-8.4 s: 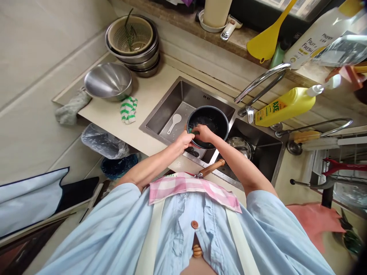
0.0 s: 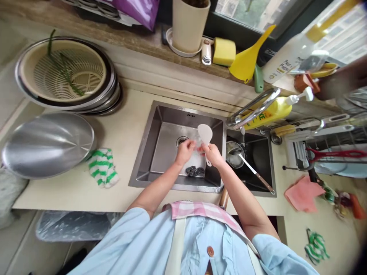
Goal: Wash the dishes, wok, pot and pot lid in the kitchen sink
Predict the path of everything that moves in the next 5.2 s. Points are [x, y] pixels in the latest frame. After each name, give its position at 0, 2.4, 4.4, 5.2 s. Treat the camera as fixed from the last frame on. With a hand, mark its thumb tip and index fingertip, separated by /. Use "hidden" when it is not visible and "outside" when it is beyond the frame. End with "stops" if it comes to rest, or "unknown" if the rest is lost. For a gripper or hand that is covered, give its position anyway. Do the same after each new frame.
white rice paddle: [205, 141] [215, 146] hidden hidden
metal spatula with wooden handle: [251, 168] [251, 168] [251, 168] [266, 171]
left hand: [199, 143]/[198, 144] [216, 135]/[218, 137] [227, 175]/[217, 170] [237, 193]/[229, 190]
right hand: [198, 144]/[198, 152] [238, 135]/[240, 128] unknown

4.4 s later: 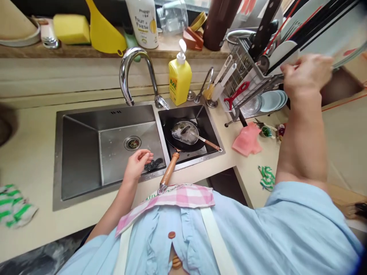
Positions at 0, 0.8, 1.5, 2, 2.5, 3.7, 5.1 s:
black wok with wooden handle: [183, 136] [184, 133] [186, 136] [191, 135] [132, 149] [84, 139] [130, 136]
metal spatula with wooden handle: [200, 138] [196, 135] [205, 134] [216, 133] [177, 160] [152, 143] [140, 148]
left hand: [153, 153]/[150, 153] [180, 165]/[172, 166] [187, 165]/[182, 161] [177, 184]/[173, 174] [123, 219]/[120, 204] [102, 198]/[103, 195] [130, 187]/[128, 177]

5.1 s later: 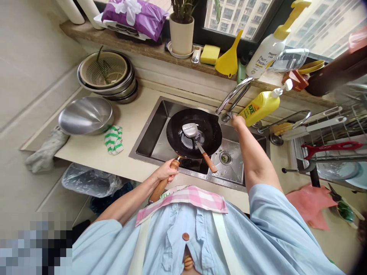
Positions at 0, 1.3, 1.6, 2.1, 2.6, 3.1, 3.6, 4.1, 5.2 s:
black wok with wooden handle: [194, 133] [181, 140] [180, 141] [189, 136] [199, 131] [187, 125] [174, 128] [167, 119] [153, 137]
metal spatula with wooden handle: [199, 147] hidden [208, 145] [220, 143] [240, 147] [227, 151] [199, 155] [212, 152] [193, 145]
left hand: [180, 173]/[178, 163] [172, 168]/[167, 162] [173, 167]/[168, 162] [176, 169]/[174, 162] [183, 170]/[181, 164] [170, 167]/[171, 155] [140, 158]/[144, 150] [128, 152]/[131, 145] [146, 187]/[146, 171]

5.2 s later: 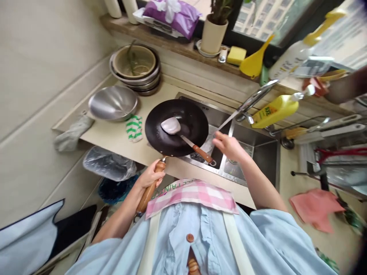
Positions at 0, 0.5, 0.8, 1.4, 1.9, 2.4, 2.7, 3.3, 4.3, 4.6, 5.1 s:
black wok with wooden handle: [177, 128] [193, 130] [200, 131] [202, 131] [202, 133] [201, 134] [202, 134] [202, 134] stops
metal spatula with wooden handle: [187, 141] [187, 141] [187, 141] [187, 141] [187, 141] [187, 141] [187, 141] [187, 141] [187, 141] [204, 132] [202, 129]
steel wool scrubber: [197, 157] [197, 157] [197, 157] [197, 157] [193, 162] [189, 124] [194, 141] [188, 142] [206, 153] [197, 142] [224, 139]
left hand: [169, 172]/[166, 159] [178, 162]/[178, 154] [181, 153]/[181, 147] [179, 144]/[183, 140] [177, 142]/[178, 139] [176, 142]/[177, 141] [176, 143]/[177, 141] [176, 143]/[178, 141] [186, 138]/[184, 133] [202, 143]/[201, 144] [193, 145]/[188, 144]
right hand: [216, 141]/[216, 139] [248, 128]/[250, 125] [250, 134]/[252, 130] [202, 158]/[200, 158] [196, 157]/[191, 154] [191, 123]/[190, 120] [193, 141]/[191, 139] [190, 137]/[190, 136] [204, 142]/[204, 145] [202, 133]/[201, 134] unknown

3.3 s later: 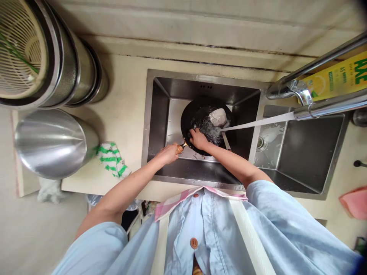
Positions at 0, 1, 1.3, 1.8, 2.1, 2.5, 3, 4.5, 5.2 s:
metal spatula with wooden handle: [225, 138] [225, 138] [205, 143] [197, 144] [195, 144] [188, 144] [191, 145] [176, 141] [162, 135]
steel wool scrubber: [191, 134] [216, 142] [202, 134] [240, 124] [268, 116] [216, 122] [196, 124] [193, 125] [205, 123]
chrome faucet lever: [303, 95] [303, 95] [303, 95] [299, 98] [297, 100] [303, 107] stops
left hand: [176, 156]/[177, 150] [186, 151]/[181, 143] [211, 153]/[209, 156] [198, 173]/[192, 169] [197, 175]/[192, 171] [192, 172]/[186, 169] [196, 170]/[190, 165] [162, 161]/[164, 156] [156, 158]/[154, 150]
right hand: [192, 135]/[191, 131] [212, 136]/[213, 139] [207, 130]/[205, 133] unknown

